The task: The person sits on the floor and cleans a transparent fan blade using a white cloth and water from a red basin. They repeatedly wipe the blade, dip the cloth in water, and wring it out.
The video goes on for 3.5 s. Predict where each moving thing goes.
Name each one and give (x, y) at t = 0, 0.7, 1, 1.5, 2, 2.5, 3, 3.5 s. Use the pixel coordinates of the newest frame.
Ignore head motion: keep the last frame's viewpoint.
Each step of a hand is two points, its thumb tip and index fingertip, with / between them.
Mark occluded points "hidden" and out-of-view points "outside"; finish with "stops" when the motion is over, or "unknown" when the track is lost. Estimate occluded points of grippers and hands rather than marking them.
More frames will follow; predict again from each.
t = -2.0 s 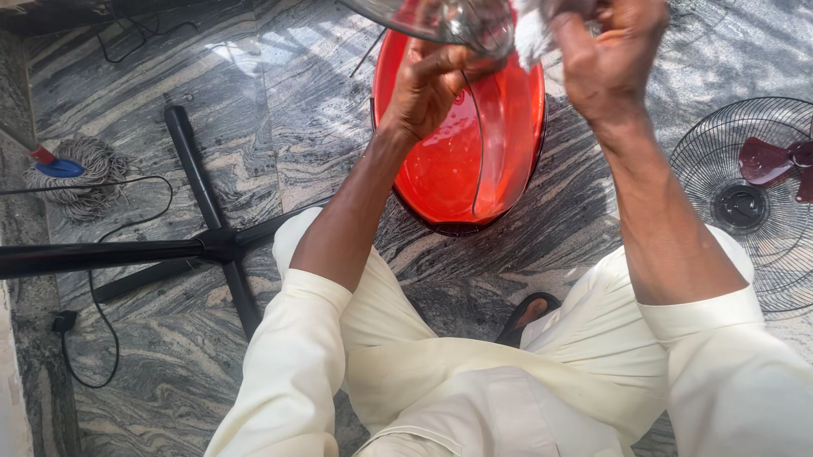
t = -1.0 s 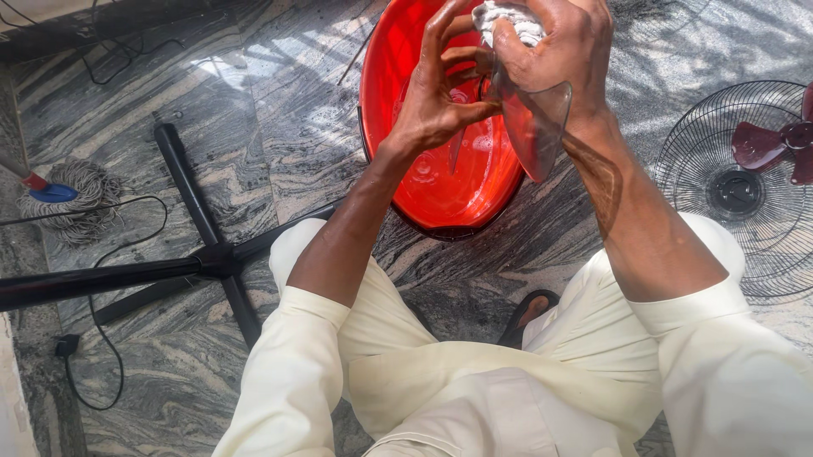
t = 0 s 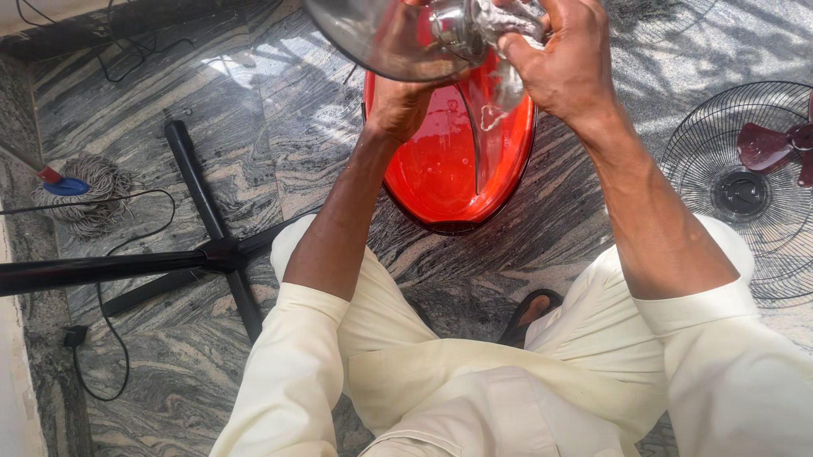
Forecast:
transparent fan blade: (455, 30) (466, 45) (448, 28) (442, 41) (462, 42) (476, 87) (485, 58) (495, 40)
white cloth: (511, 28) (496, 13) (509, 22) (517, 30) (503, 19) (485, 42) (496, 39) (534, 41)
left hand: (456, 76)/outside (456, 75)/(441, 1) (416, 45)/(440, 6) (401, 41)/(426, 16) (416, 33)/(421, 10) (433, 42)/(417, 3) (457, 51)/(428, 8) (436, 41)/outside
right hand: (516, 28)/(518, 12) (525, 27)/(513, 14) (522, 25)/(527, 12) (505, 35)/(504, 3) (530, 17)/outside (507, 53)/(517, 6) (489, 49)/outside (526, 32)/outside

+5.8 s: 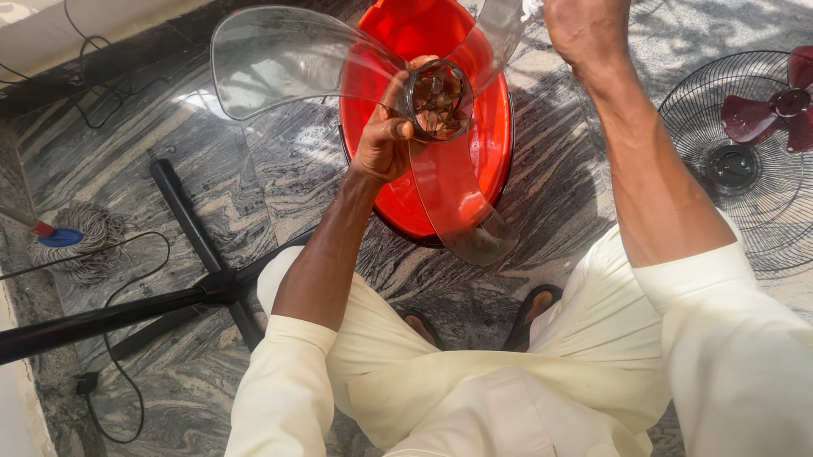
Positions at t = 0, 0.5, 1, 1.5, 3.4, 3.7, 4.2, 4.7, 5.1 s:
transparent fan blade: (437, 99) (390, 53) (387, 52) (342, 39) (492, 133) (457, 125) (489, 130) (431, 70) (422, 85)
white cloth: (530, 8) (475, 44) (471, 48) (463, 49) (420, 27) (418, 53) (432, 47) (447, 41) (424, 47)
left hand: (410, 123)/(422, 60) (410, 76)/(380, 27) (405, 74)/(359, 18) (356, 58)/(298, 16) (474, 123)/(473, 84) (440, 102)/(445, 74) (477, 129)/(469, 74) (406, 72)/(383, 18) (396, 69)/(382, 14)
right hand: outside/(532, 12) (477, 46)/(491, 3) (474, 59)/(474, 8) (478, 76)/(464, 25) (446, 20)/(428, 20) (443, 66)/(425, 43) unknown

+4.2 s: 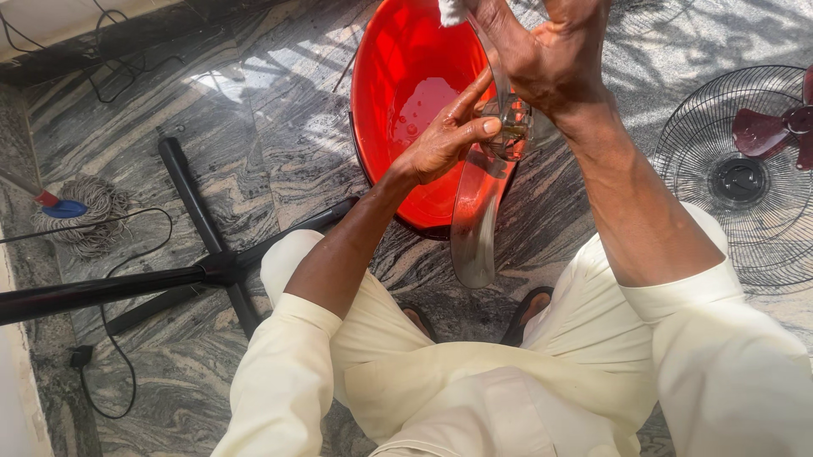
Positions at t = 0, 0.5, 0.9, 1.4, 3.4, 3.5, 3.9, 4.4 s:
transparent fan blade: (503, 127) (449, 63) (439, 77) (447, 53) (429, 24) (450, 43) (451, 59) (419, 41)
white cloth: (455, 34) (472, 28) (446, 36) (488, 27) hidden hidden (494, 13) (441, 66)
left hand: (492, 124)/(485, 70) (424, 63)/(403, 8) (414, 58)/(403, 3) (421, 69)/(407, 14) (411, 65)/outside (427, 77)/(413, 10) (437, 102)/(423, 21) (443, 87)/(417, 18)

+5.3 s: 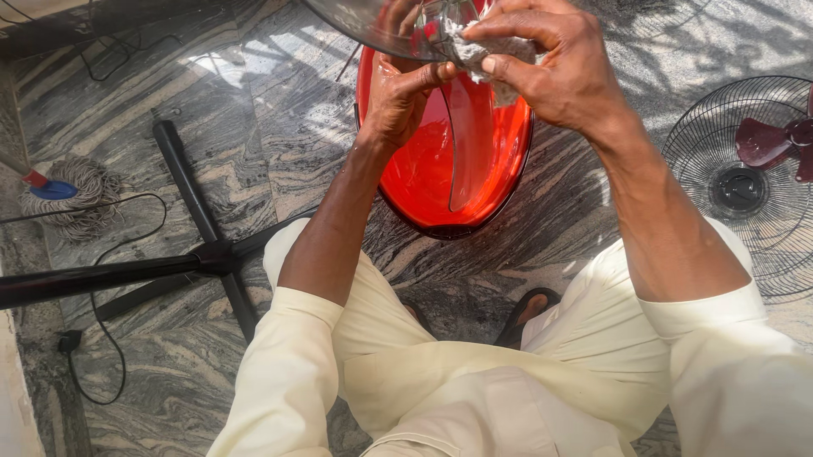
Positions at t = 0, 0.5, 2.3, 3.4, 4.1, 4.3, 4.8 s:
transparent fan blade: (442, 33) (446, 36) (379, 27) (427, 19) (430, 25) (455, 51) (462, 26)
white cloth: (490, 53) (476, 70) (444, 122) (439, 61) (493, 28) (466, 31) (500, 27)
left hand: (449, 73)/(426, 4) (429, 47)/outside outside (410, 25)/outside (410, 43)/outside (438, 44)/outside (464, 45)/outside
right hand: (498, 55)/(486, 31) (470, 93)/(459, 72) (456, 94)/(456, 77) (448, 83)/(446, 54) (487, 27)/outside (475, 44)/(476, 10) (495, 37)/(504, 1)

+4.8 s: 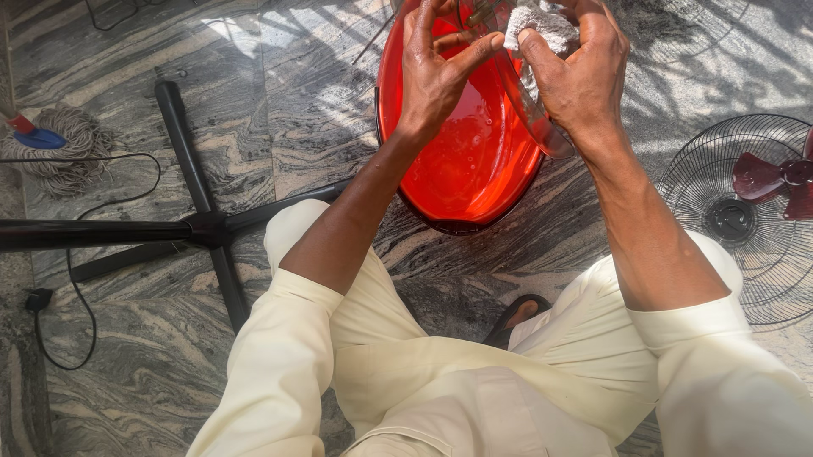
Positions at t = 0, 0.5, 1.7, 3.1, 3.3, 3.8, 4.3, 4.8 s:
transparent fan blade: (498, 28) (510, 19) (508, 52) outside hidden hidden hidden hidden
white cloth: (536, 33) (549, 45) (544, 21) (561, 14) outside (594, 35) (794, 254) (746, 224)
maroon fan blade: (793, 174) (793, 174) (793, 174) (793, 174) (793, 174) (793, 174) (793, 174) outside
left hand: (497, 46)/outside (521, 59)/outside (506, 85)/(496, 19) (516, 119)/(507, 81) (522, 155)/(526, 110) (518, 162)/(527, 121) (535, 158)/(545, 122) (538, 161)/(539, 129)
right hand: (530, 42)/(544, 7) (544, 45)/(552, 19) (559, 44)/(536, 11) outside outside outside/(580, 1) (802, 214)/(807, 222) (782, 201)/(767, 199)

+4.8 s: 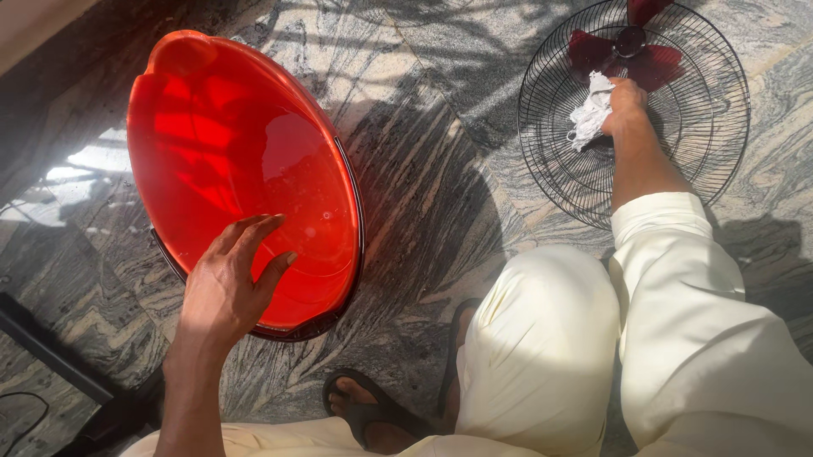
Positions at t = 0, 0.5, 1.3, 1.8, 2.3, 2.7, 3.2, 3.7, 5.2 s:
white cloth: (592, 110) (492, 88) (295, 219) (65, 219) (142, 213) (160, 151) (200, 116) (244, 142) (171, 205)
maroon fan blade: (629, 44) (462, 6) outside (79, 234) (153, 213) (104, 216) (110, 208) (120, 237) (58, 223)
left hand: (291, 255)/(277, 216) (269, 258)/(250, 221) (36, 240)/outside (175, 210)/(137, 161) (226, 202)/(223, 185) (193, 204)/(136, 162) (181, 217)/(160, 172) (138, 197)/(123, 170) (117, 203)/(75, 181)
right hand: (608, 72)/(595, 75) (490, 51)/(487, 50) (300, 234)/(293, 222) (58, 211)/(46, 183) (175, 230)/(118, 209) (190, 167)/(142, 144) (208, 137)/(173, 97) (250, 147)/(246, 121) (181, 223)/(156, 183)

